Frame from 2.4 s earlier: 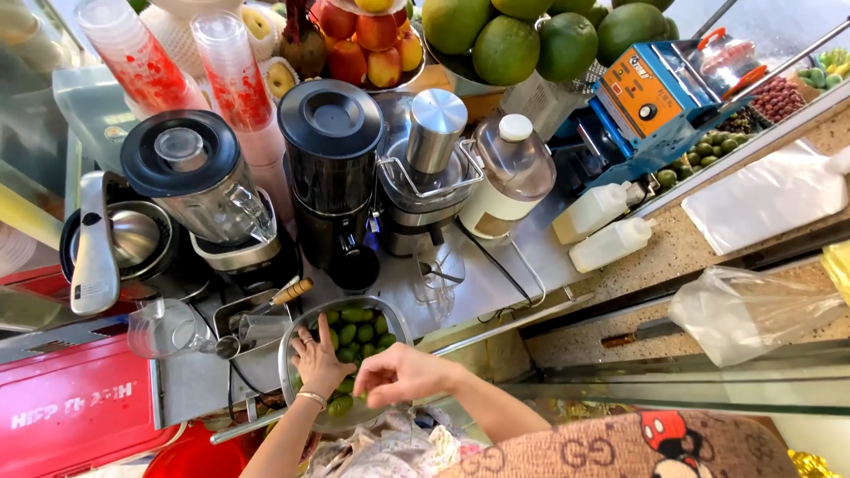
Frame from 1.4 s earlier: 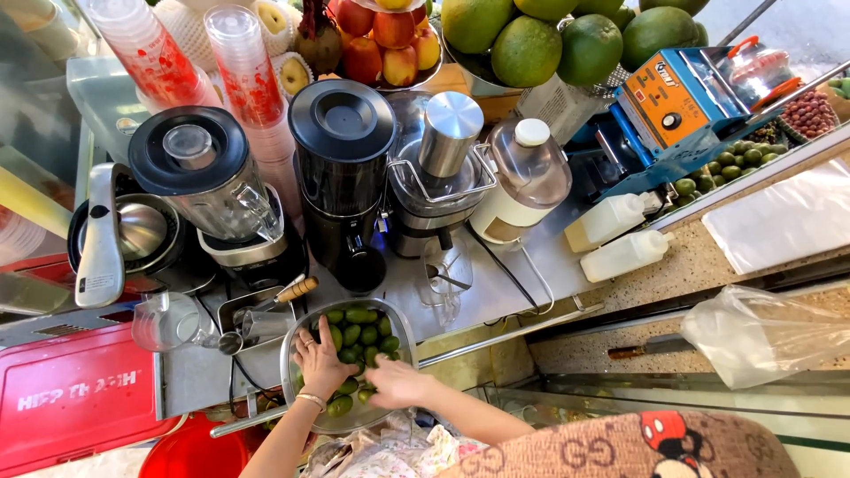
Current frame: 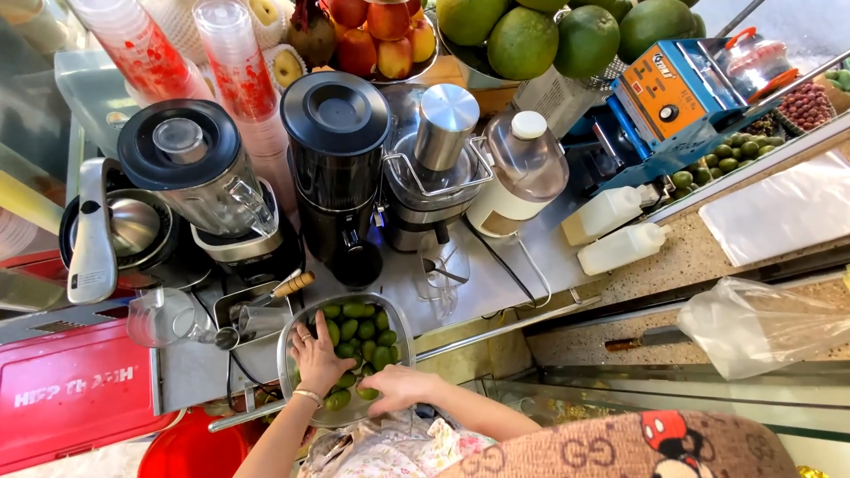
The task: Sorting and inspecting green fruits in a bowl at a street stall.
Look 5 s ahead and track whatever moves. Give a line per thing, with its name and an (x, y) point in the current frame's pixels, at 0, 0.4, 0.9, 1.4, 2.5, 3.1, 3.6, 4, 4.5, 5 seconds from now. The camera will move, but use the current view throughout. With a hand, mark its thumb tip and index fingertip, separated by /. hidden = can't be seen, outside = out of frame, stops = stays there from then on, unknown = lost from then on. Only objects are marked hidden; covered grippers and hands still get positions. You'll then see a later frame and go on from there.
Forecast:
blemished green fruit: hidden hidden hidden hidden hidden (354, 333) (264, 410) (238, 452) hidden hidden
left hand: (352, 364)/(315, 310) (351, 362)/(318, 312) (368, 349)/(354, 320) (324, 368)/(317, 333) (331, 371)/(324, 345) (359, 353)/(335, 307) (277, 422)/(249, 398) (260, 462)/(213, 446) (326, 394)/(328, 364) (333, 376)/(338, 357)
right hand: (374, 417)/(361, 391) (364, 389)/(367, 340) (375, 352)/(381, 313) (377, 354)/(378, 328) (382, 357)/(381, 338) (369, 353)/(364, 324) (354, 360)/(348, 336) (341, 398)/(321, 374) (395, 320)/(386, 319) (393, 332)/(389, 316)

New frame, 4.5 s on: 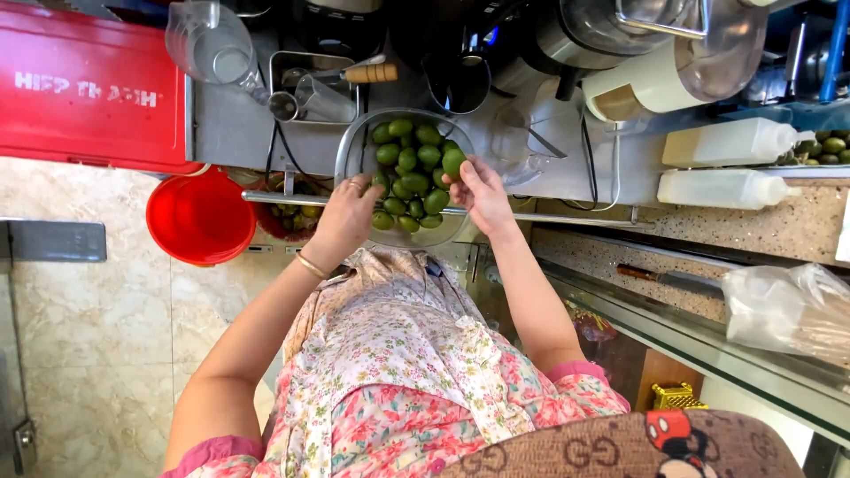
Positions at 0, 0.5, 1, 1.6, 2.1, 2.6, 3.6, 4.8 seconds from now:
small green fruit: hidden hidden hidden hidden hidden hidden (452, 171) (269, 210)
left hand: (368, 211)/(380, 182) (371, 195)/(381, 177) (384, 204)/(397, 155) (394, 217)/(387, 193) (386, 216)/(383, 180) (384, 208)/(380, 186) (428, 185)/(423, 159) (295, 212)/(266, 188)
right hand: (467, 165)/(456, 159) (459, 177)/(458, 158) (441, 193)/(437, 181) (422, 202)/(420, 193) (414, 203)/(413, 194) (409, 207)/(409, 199) (456, 185)/(457, 156) (376, 204)/(365, 189)

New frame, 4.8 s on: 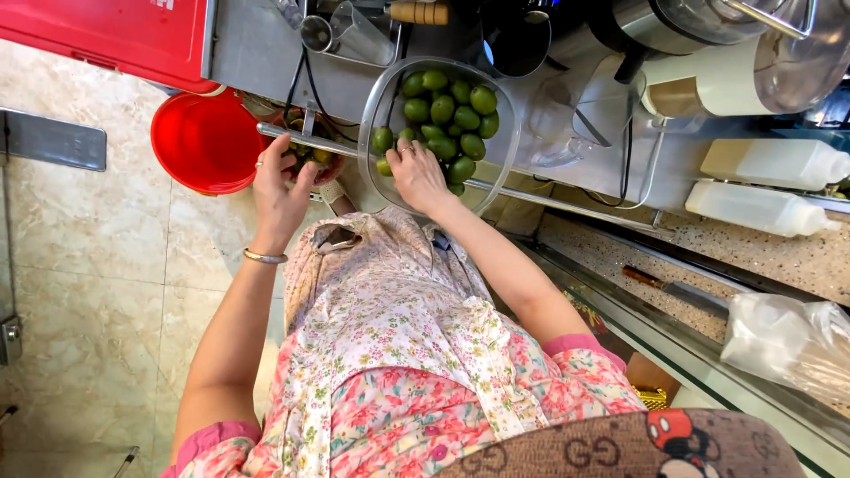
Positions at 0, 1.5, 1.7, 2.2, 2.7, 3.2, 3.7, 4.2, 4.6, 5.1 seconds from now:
yellowish green fruit: hidden (278, 152) (261, 167) hidden hidden hidden hidden hidden hidden hidden
small green fruit: hidden hidden hidden hidden (509, 135) (519, 163) hidden hidden hidden hidden
small green fruit: hidden hidden hidden hidden hidden hidden hidden hidden (460, 156) (499, 156)
left hand: (314, 169)/(288, 138) (291, 159)/(282, 144) (273, 173)/(266, 163) (265, 133)/(244, 110) (423, 167)/(431, 149) (413, 167)/(422, 148) (424, 196)/(443, 185) (410, 194)/(422, 197) (374, 154)/(377, 148) (389, 147)/(393, 138)
right hand: (398, 175)/(390, 157) (462, 162)/(470, 138) (456, 171)/(467, 146) (428, 166)/(424, 131) (499, 146)/(514, 123) (524, 175)/(521, 150) (479, 159)/(495, 120) (446, 176)/(447, 164) (451, 165)/(467, 148) (510, 160)/(501, 151)

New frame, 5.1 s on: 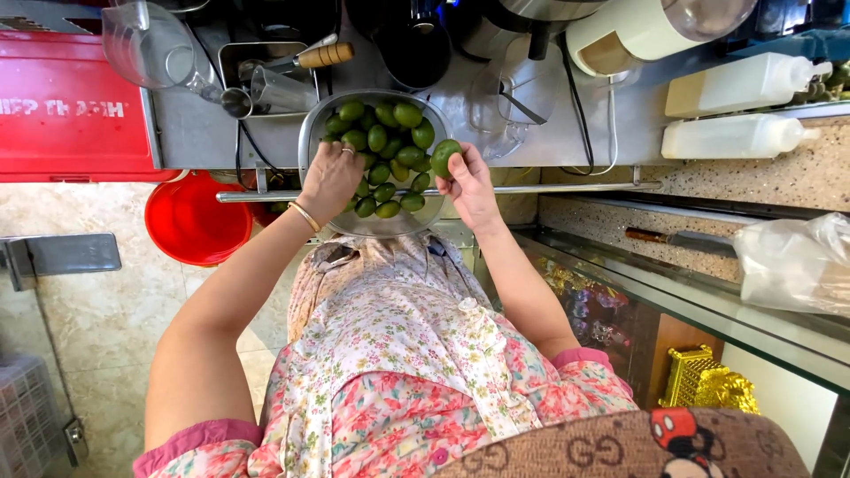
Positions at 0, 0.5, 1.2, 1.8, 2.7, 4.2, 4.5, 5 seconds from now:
left hand: (347, 176)/(350, 166) (379, 201)/(396, 198) (382, 216)/(390, 203) (386, 204)/(389, 203) (375, 185)/(397, 165) (421, 145)/(414, 125) (411, 148)/(411, 130) (399, 174)/(398, 144)
right hand: (456, 158)/(447, 151) (410, 173)/(409, 138) (395, 168)/(400, 145) (444, 138)/(440, 131) (425, 153)/(429, 127) (449, 168)/(448, 153) (448, 170)/(446, 156) (410, 177)/(413, 143)

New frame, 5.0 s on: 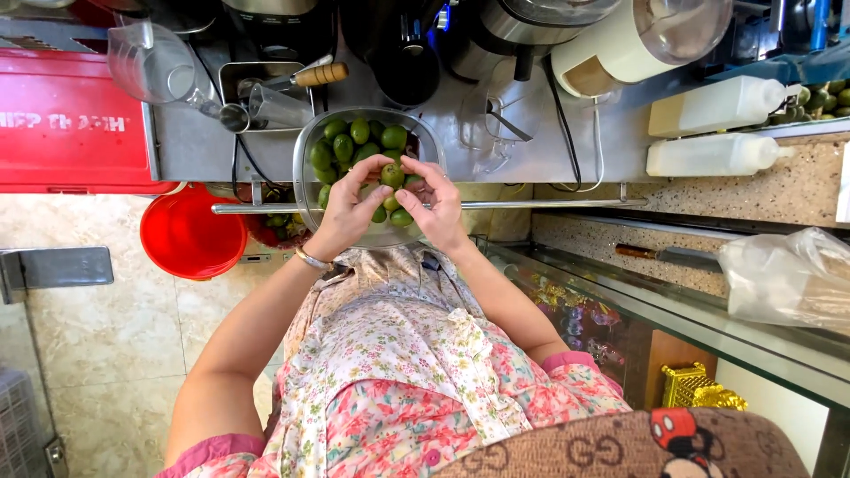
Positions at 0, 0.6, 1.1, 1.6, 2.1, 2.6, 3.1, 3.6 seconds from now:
small green fruit: (392, 174) (411, 183) (386, 182) (242, 231) hidden hidden hidden hidden
small green fruit: hidden hidden hidden hidden hidden hidden (386, 178) (429, 190)
left hand: (391, 191)/(390, 162) (407, 201)/(399, 176) (388, 198)/(374, 172) (267, 238)/(217, 217) (372, 236)/(378, 228) (364, 230)/(367, 226) (385, 197)/(387, 160) (367, 184)/(364, 154)
right hand: (402, 193)/(404, 161) (409, 190)/(402, 168) (412, 193)/(404, 163) (401, 227)/(402, 197) (400, 226)/(390, 195) (421, 166)/(419, 156) (393, 203)/(391, 178) (443, 185)/(411, 188)

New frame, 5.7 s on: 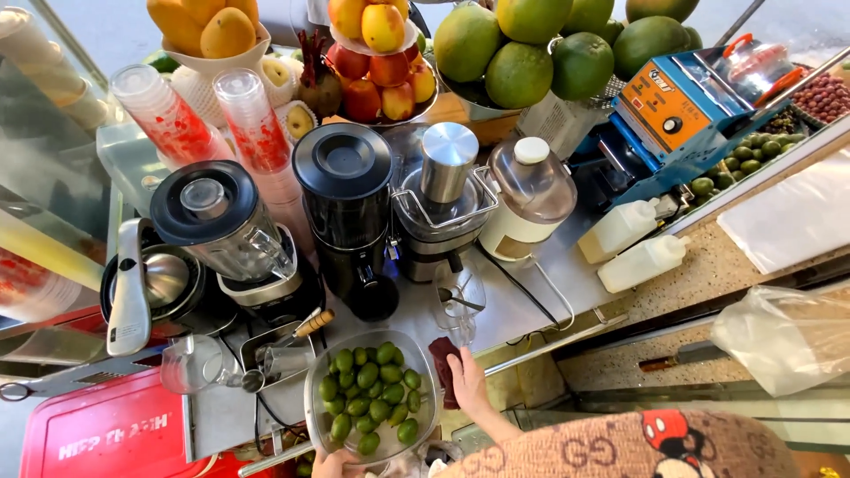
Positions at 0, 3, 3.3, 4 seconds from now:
clear plastic bowl of green fruits: (371, 397) hidden (318, 393) (296, 323)
dark red cloth: (445, 365) (432, 321) hidden hidden
right hand: (449, 356)/(452, 352) (428, 397)/(406, 338) (439, 423)/(409, 353) (426, 287)/(415, 251)

